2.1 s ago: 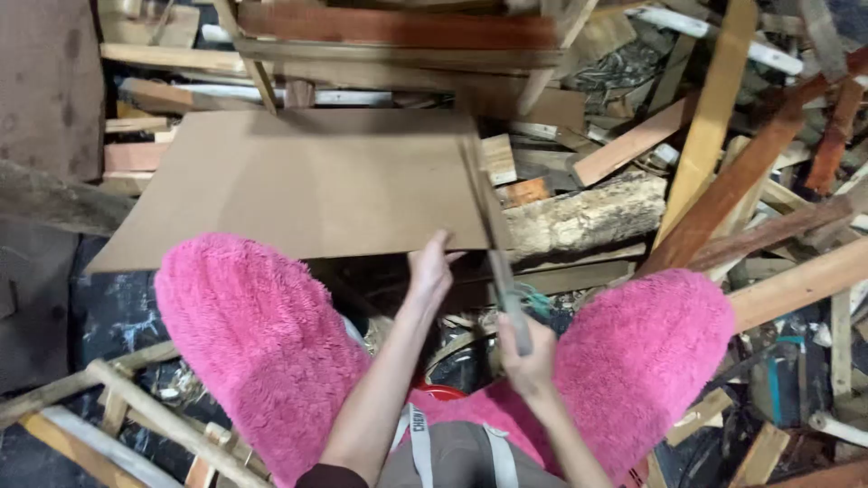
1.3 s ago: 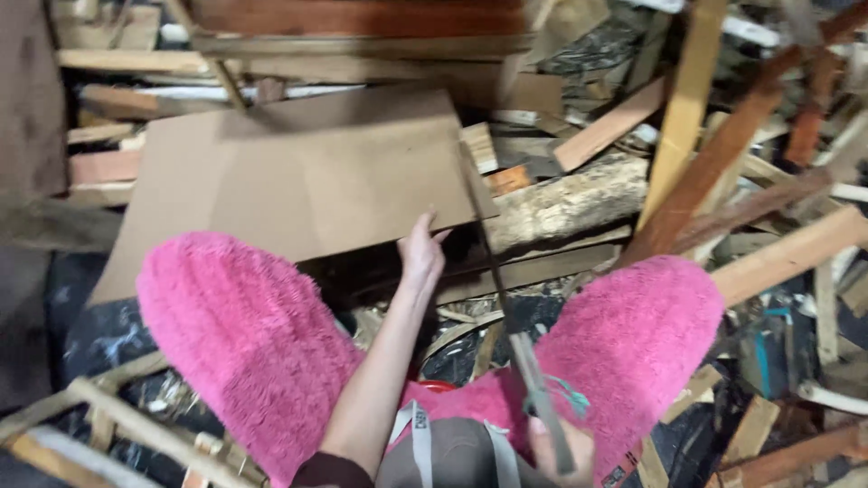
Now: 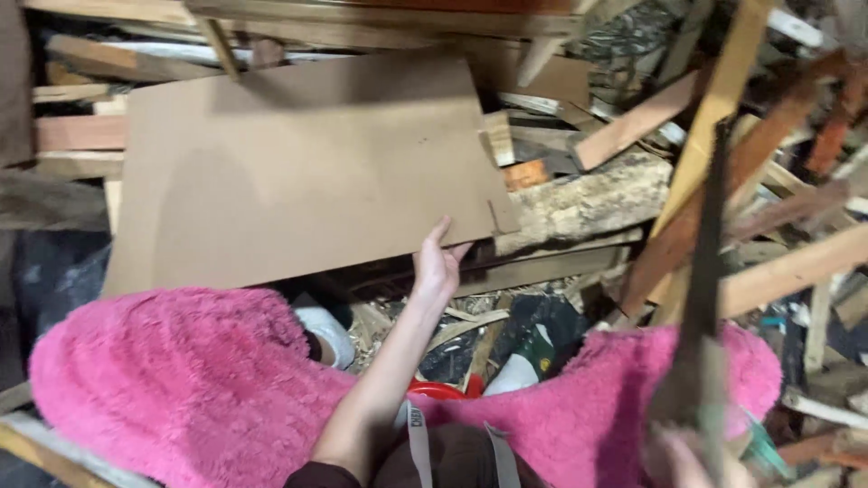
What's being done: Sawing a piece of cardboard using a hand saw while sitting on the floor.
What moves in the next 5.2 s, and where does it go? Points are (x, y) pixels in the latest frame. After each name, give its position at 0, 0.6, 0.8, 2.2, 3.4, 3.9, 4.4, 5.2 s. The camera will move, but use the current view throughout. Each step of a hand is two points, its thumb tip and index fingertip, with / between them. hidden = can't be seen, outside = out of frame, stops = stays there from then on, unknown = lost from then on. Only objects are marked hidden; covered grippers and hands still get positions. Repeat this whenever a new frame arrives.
hand saw with green string: (703, 312) (592, 178) (592, 178) (588, 188) hidden (540, 335) (550, 329) (530, 273)
left hand: (448, 213)/(440, 215) (444, 225)/(441, 232) (443, 227)/(442, 233) (455, 215)/(440, 212) (455, 202)/(434, 198) (447, 204)/(436, 198) (444, 206)/(438, 200) (456, 224)/(453, 219)
right hand: (673, 353)/(680, 332) (523, 237)/(517, 223) (486, 238)/(492, 219) (506, 268)/(533, 258) unknown

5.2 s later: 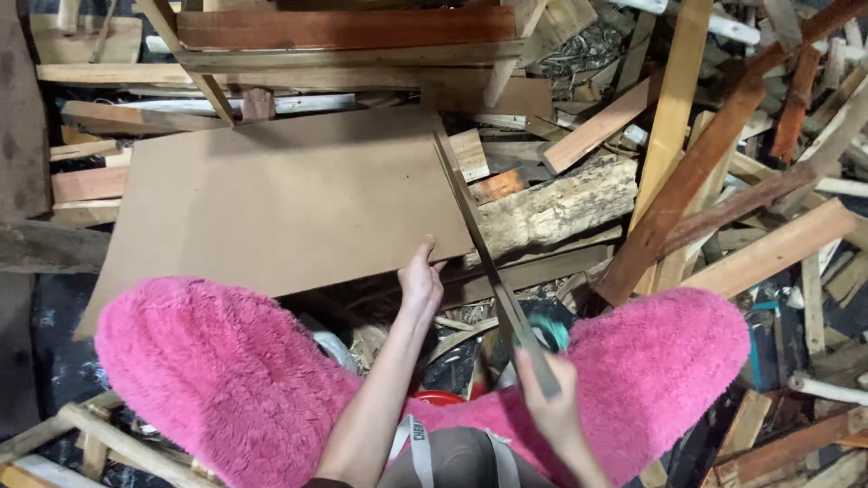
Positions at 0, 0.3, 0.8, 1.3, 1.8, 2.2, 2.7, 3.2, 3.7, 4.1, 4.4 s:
brown cardboard sheet: (281, 207) (285, 200) (283, 198) (297, 183) (292, 186) (297, 187) (282, 190) (283, 194) (300, 195) (299, 194) (287, 200)
hand saw with green string: (491, 271) (489, 267) (488, 269) (498, 280) (504, 299) (499, 298) (496, 292) (475, 240) (492, 292) (498, 302) (572, 280)
left hand: (428, 240)/(426, 237) (432, 237)/(431, 234) (432, 240)/(428, 232) (432, 234)/(431, 229) (425, 229)/(419, 222) (420, 225)/(416, 221) (415, 220)/(416, 217) (423, 230)/(419, 228) (425, 233)/(421, 223) (424, 234)/(430, 229) (421, 242)/(426, 235)
right hand: (521, 364)/(520, 391) (517, 371)/(512, 386) (514, 372)/(513, 396) (517, 379)/(511, 395) (530, 410)/(530, 426) (519, 419)/(518, 429) (522, 403)/(519, 413) (494, 329)/(491, 342) (510, 409)/(513, 431) (517, 419)/(520, 421) (557, 403)/(555, 401)

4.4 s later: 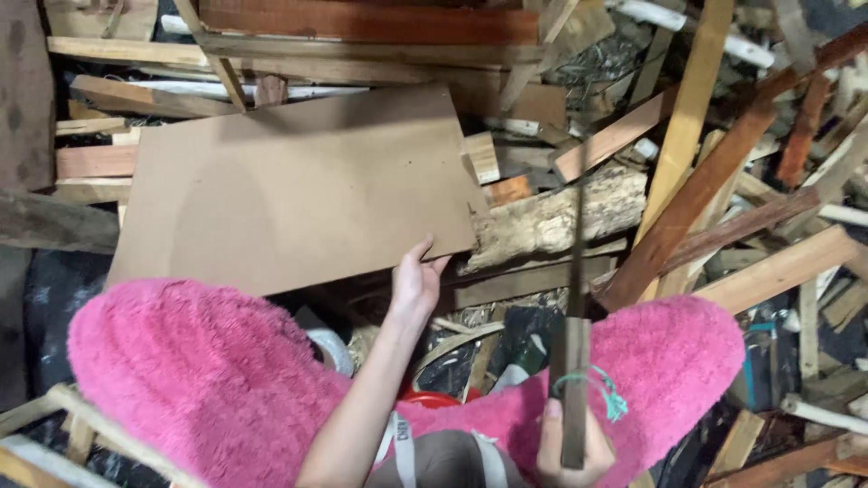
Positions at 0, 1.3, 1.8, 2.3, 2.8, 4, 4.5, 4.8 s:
brown cardboard sheet: (296, 192) (301, 208) (320, 202) (311, 191) (297, 193) (303, 187) (296, 184) (305, 186)
hand saw with green string: (576, 291) (544, 191) (544, 191) (544, 191) (542, 187) hidden (488, 320) (490, 309)
left hand: (426, 243)/(431, 237) (435, 273)/(428, 269) (445, 264)/(439, 260) (427, 247)/(418, 238) (414, 235)/(411, 245) (412, 224)/(405, 224) stops
right hand: (553, 413)/(551, 411) (473, 245)/(473, 237) (501, 226)/(491, 228) (484, 271)/(491, 276) (482, 257)/(517, 250) unknown

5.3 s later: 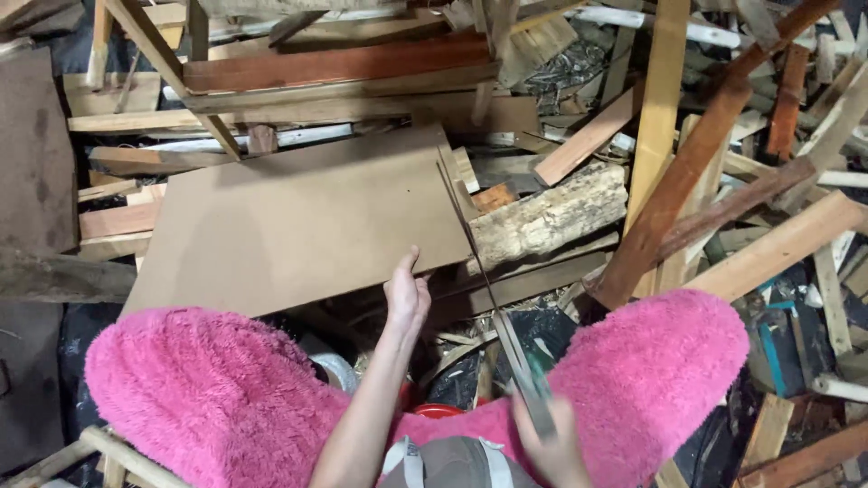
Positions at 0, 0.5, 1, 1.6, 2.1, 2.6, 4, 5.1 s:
brown cardboard sheet: (304, 224) (311, 231) (320, 219) (295, 226) (299, 230) (298, 232) (305, 228) (309, 246)
hand saw with green string: (488, 287) (495, 270) (514, 321) (522, 346) (478, 278) (469, 262) (504, 282) (517, 182)
left hand: (415, 250)/(414, 247) (422, 266)/(422, 261) (421, 249)/(418, 244) (407, 250)/(402, 246) (419, 261)/(418, 258) (419, 263)/(417, 258) (429, 263)/(427, 259) (424, 289)/(416, 288)
right hand: (515, 400)/(512, 402) (508, 372)/(507, 390) (541, 453)/(537, 471) (571, 478)/(565, 479) (505, 377)/(503, 398) (498, 357)/(500, 375) (546, 383)/(546, 403) (470, 244)/(473, 250)

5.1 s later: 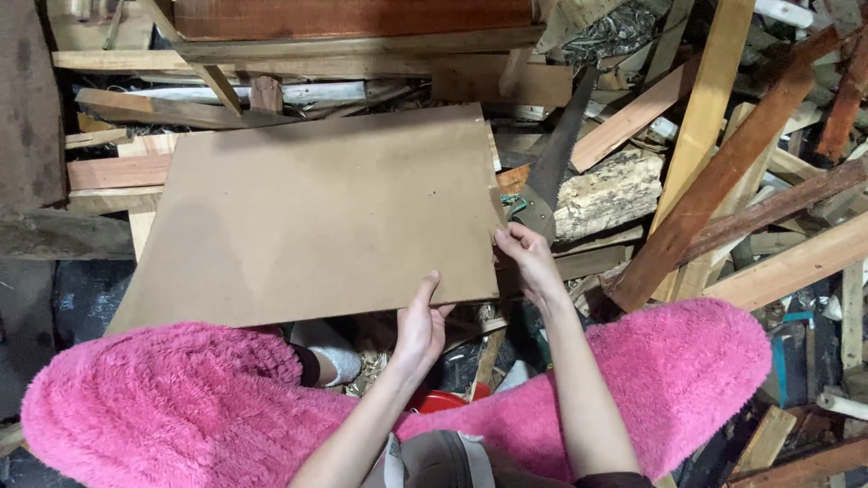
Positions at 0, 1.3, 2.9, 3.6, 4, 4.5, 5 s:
brown cardboard sheet: (319, 220) (328, 209) (335, 204) (321, 216) (309, 212) (303, 202) (300, 196)
hand saw with green string: (551, 169) (550, 166) (532, 325) (512, 271) (507, 262) (512, 299) (506, 269)
left hand: (438, 275)/(428, 273) (449, 260)/(443, 261) (442, 252)/(433, 242) (441, 259)/(443, 257) (447, 259)/(437, 257) (441, 248)/(437, 240) (438, 244)/(435, 237)
right hand: (492, 232)/(494, 238) (521, 239)/(527, 224) (561, 474)/outside (529, 377)/(525, 394) (520, 357)/(517, 384) (538, 419)/(531, 437) (531, 374)/(527, 384)

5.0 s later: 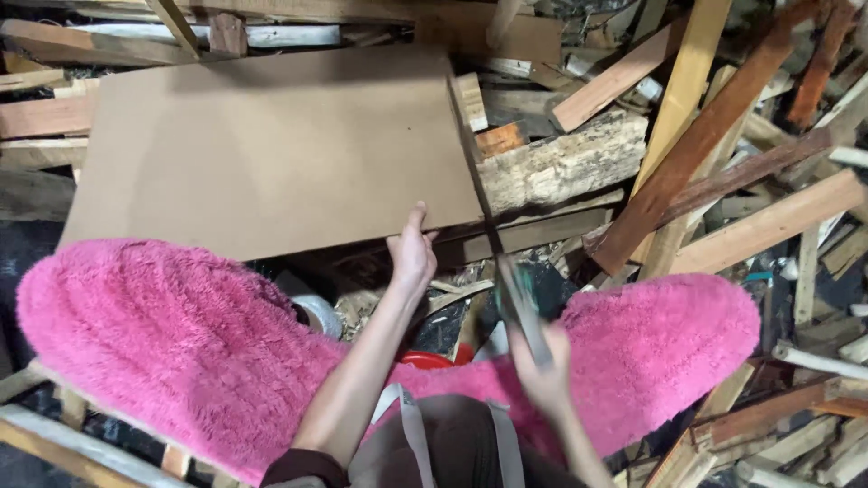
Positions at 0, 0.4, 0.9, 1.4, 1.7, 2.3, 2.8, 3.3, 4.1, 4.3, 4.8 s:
brown cardboard sheet: (271, 152) (278, 156) (276, 160) (283, 149) (300, 150) (279, 157) (297, 170) (306, 166) (298, 173) (285, 180) (314, 206)
hand saw with green string: (491, 230) (494, 266) (497, 267) (505, 261) (499, 199) (507, 254) (497, 222) (508, 229) (586, 201) (577, 166) (559, 140)
left hand: (419, 207)/(415, 201) (427, 202)/(409, 203) (431, 203)/(414, 205) (427, 204)/(422, 194) (428, 210)/(425, 202) (415, 206)/(414, 200) (425, 224)/(423, 217) (428, 229)/(428, 223) (431, 233)/(430, 227) (432, 233)/(419, 231) (429, 269)/(436, 258)
right hand: (513, 333)/(508, 343) (516, 371)/(519, 405) (515, 374)/(512, 401) (523, 375)/(523, 390) (503, 294)/(506, 312) (523, 372)/(519, 386) (497, 313)/(504, 330) (513, 322)/(506, 332) (539, 289)/(536, 297) (518, 227)/(542, 227) (492, 202)/(476, 198)

